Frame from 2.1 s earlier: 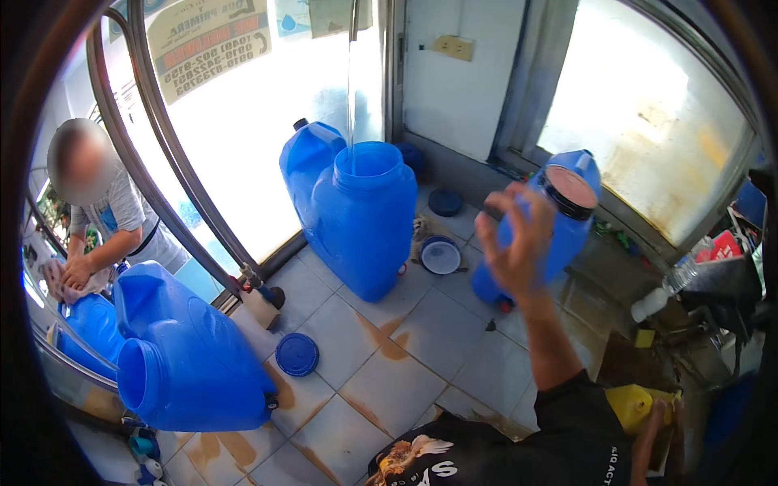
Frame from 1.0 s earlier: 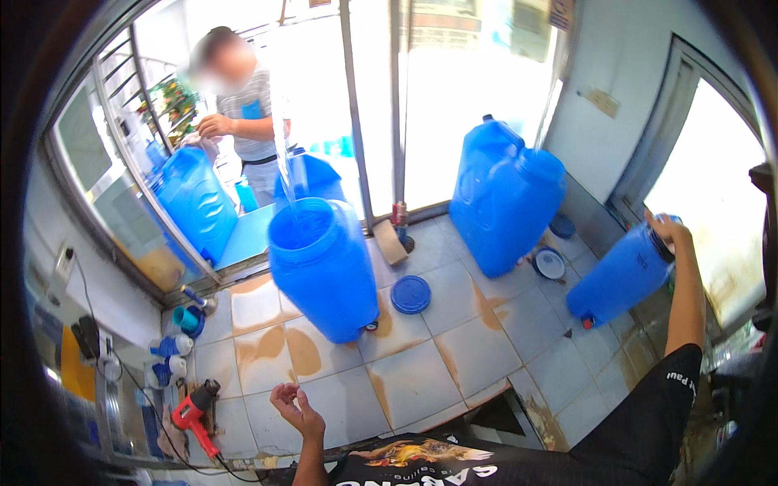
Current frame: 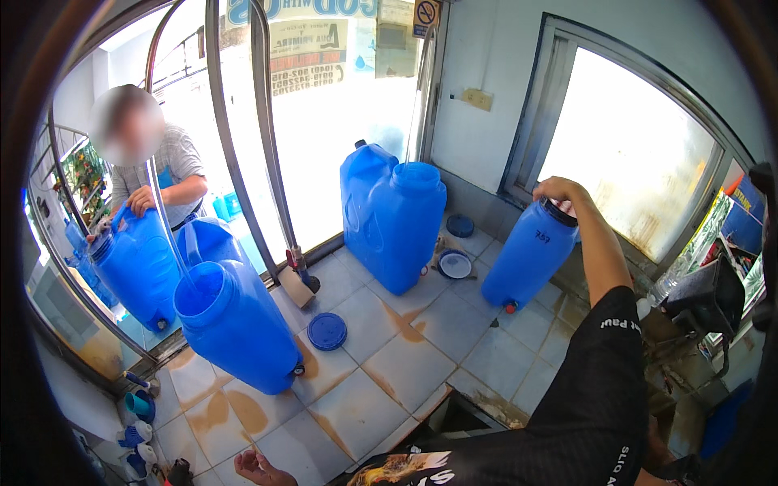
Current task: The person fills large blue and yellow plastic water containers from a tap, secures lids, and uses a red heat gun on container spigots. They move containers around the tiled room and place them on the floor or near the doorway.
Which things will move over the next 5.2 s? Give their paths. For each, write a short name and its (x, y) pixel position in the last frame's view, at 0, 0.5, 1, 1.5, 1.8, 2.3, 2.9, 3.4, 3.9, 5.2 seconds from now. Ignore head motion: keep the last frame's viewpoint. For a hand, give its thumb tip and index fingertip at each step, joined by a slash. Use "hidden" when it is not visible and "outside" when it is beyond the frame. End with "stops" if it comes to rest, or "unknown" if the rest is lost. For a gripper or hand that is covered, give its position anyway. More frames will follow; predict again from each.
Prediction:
black and red screw lid: (560, 210) (559, 186) (381, 356) (382, 356) (382, 356) (382, 356) (383, 354) (383, 353) (389, 326) (386, 326)
translucent inner cap: hidden (558, 203) (558, 203) (568, 196) (562, 197) (464, 256) (382, 352) hidden hidden hidden
blue screw lid: (326, 330) (326, 330) (326, 330) (326, 330) (326, 330) (326, 330) (326, 330) (316, 415) (276, 435) (276, 433)
left hand: (256, 454)/(241, 455) (258, 461)/(242, 461) (265, 464)/(245, 462) (263, 466)/(245, 464) (270, 456)/(252, 453) (274, 453)/(258, 449) (352, 355)/(338, 335) (342, 446)/(322, 428) (297, 436)/(267, 426) (293, 432)/(270, 421)
right hand: (539, 200)/(547, 199) (536, 192)/(537, 162) (379, 349)/(384, 305) (546, 192)/(568, 188) (543, 193)/(560, 189) (454, 266)/(468, 233) (367, 372)/(370, 345) (371, 367)/(372, 342) (376, 337)/(382, 314) (367, 338)/(382, 315)

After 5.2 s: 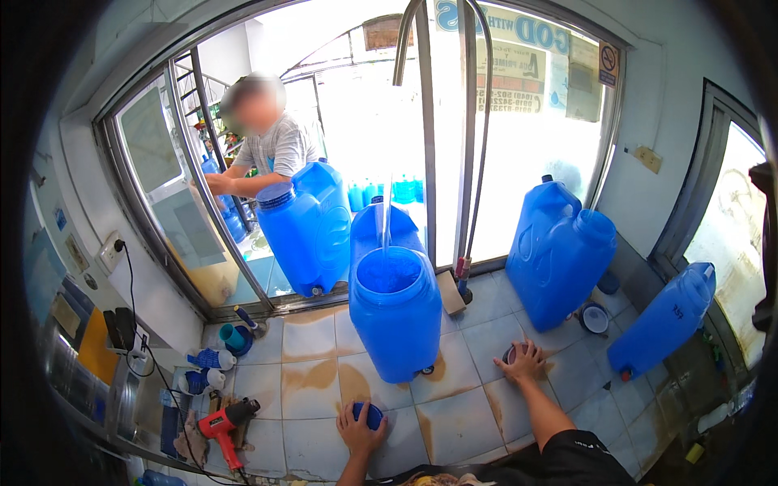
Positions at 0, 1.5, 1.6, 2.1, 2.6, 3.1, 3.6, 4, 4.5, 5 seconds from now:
right hand: (495, 361)/(515, 345) (499, 362)/(513, 343) (500, 362)/(514, 344) (501, 362)/(516, 344) (503, 362)/(518, 343) (503, 361)/(518, 343) (503, 361)/(518, 343) (501, 362)/(518, 341) (454, 276)/(462, 255) (461, 266)/(465, 261)

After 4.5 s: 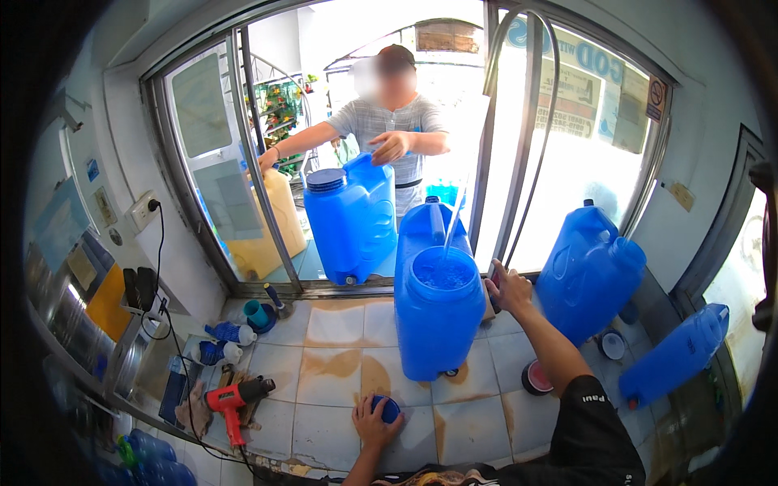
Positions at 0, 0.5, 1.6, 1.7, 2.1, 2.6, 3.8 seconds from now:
blue screw lid: (384, 408) (386, 411) (360, 351) (365, 323) (454, 265) (456, 277) (449, 266)
left hand: (401, 416)/(384, 399) (404, 416)/(386, 401) (337, 343)/(364, 331) (344, 318)/(366, 294) (461, 301)/(467, 241) (475, 300)/(446, 258) (452, 241)/(427, 238)
right hand: (490, 284)/(500, 265) (495, 276)/(499, 271) (500, 288)/(504, 293) (500, 289)/(503, 295) (498, 289)/(507, 297) (434, 228)/(442, 211) (425, 314)/(425, 230)

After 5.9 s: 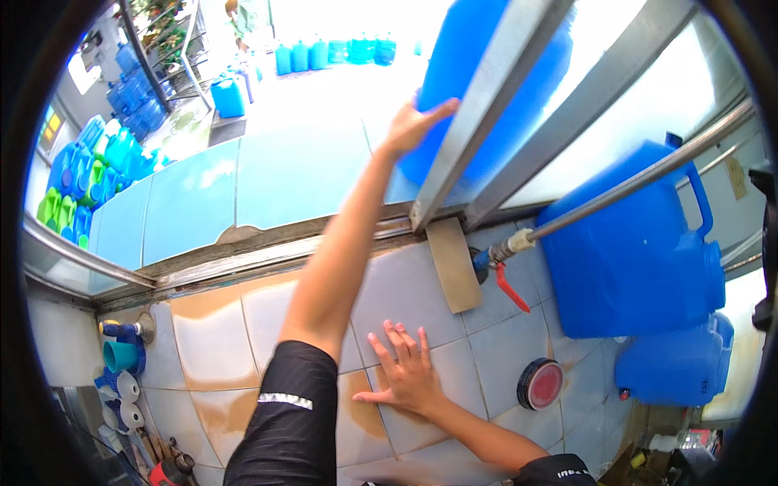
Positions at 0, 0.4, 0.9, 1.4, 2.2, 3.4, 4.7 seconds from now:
light blue water container marked 757: (672, 363) (672, 363) (675, 361) (672, 369) outside (436, 190) (436, 190)
large blue water container: (486, 85) (522, 95) stops
left hand: (441, 96)/(425, 97) (380, 132)/(410, 139) (232, 470)/(237, 443) outside/(264, 480) unknown
right hand: (356, 398)/(373, 337) (363, 390)/(380, 331) (712, 345)/(732, 332) (696, 392)/(724, 351) unknown

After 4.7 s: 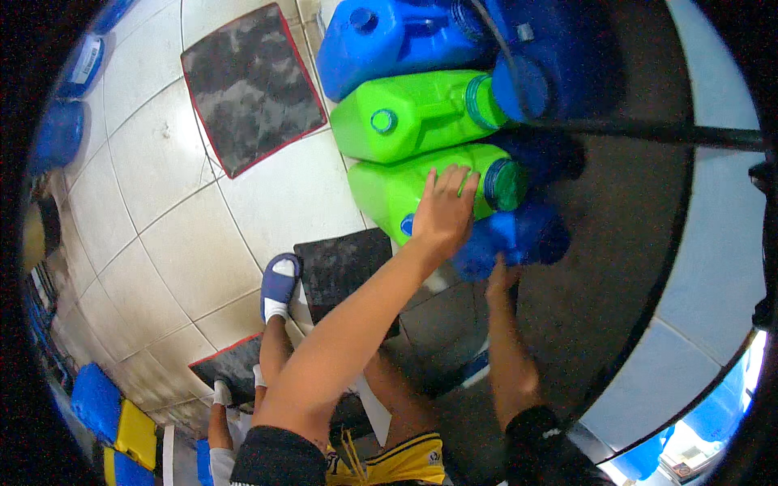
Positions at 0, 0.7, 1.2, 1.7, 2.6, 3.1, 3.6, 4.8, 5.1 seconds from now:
blue water container with white label: (553, 61) (464, 49) (146, 257) hidden hidden hidden hidden hidden hidden
blue water container with blue lid: (511, 239) (427, 271) (423, 330) (437, 447) (571, 483) outside outside stops
left hand: (466, 203)/(476, 167) (424, 65)/(432, 53) (106, 392)/(92, 386) unknown
right hand: (496, 253)/(510, 254) (404, 302)/(411, 294) (439, 383)/(448, 369) outside outside outside (641, 477)/(655, 471) unknown

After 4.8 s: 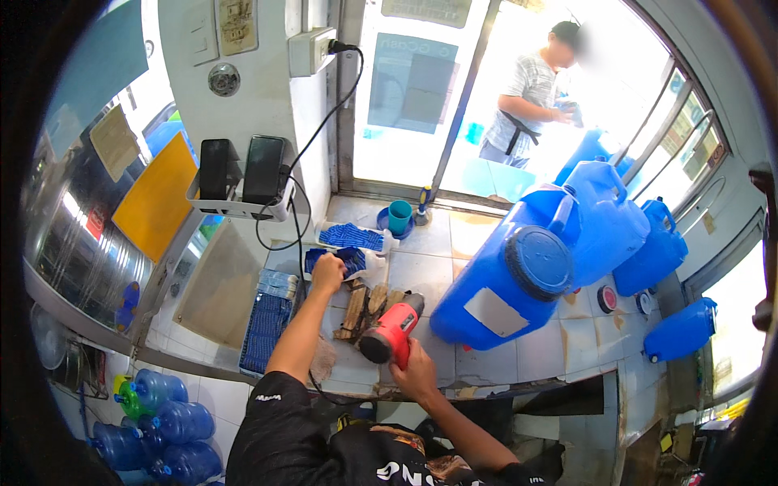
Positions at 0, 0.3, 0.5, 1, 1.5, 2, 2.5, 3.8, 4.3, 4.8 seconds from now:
red heat gun: (391, 330) (463, 412) (495, 420) (518, 422) (518, 420) (520, 426) (526, 426) (502, 405) (455, 401) (449, 404)
blue plastic shrink seal: (339, 259) (361, 294) (413, 342) (454, 351) (482, 356) (464, 348) (484, 348) (477, 344) (487, 345) (487, 345)
left hand: (345, 268)/(342, 269) (346, 283)/(344, 292) (386, 319)/(385, 332) (429, 339)/(422, 342) (455, 347)/(446, 345) (452, 337)/(442, 332) (464, 335)/(461, 333) (454, 330)/(461, 334) (371, 352)/(362, 343) (338, 367)/(336, 356)
right hand: (393, 365)/(407, 339) (448, 444)/(456, 424) (476, 453)/(484, 440) (492, 450)/(497, 444) (495, 450)/(503, 442) (495, 453)/(506, 443) (492, 456)/(499, 443) (476, 430)/(483, 419) (445, 433)/(466, 408) (444, 430)/(469, 409)

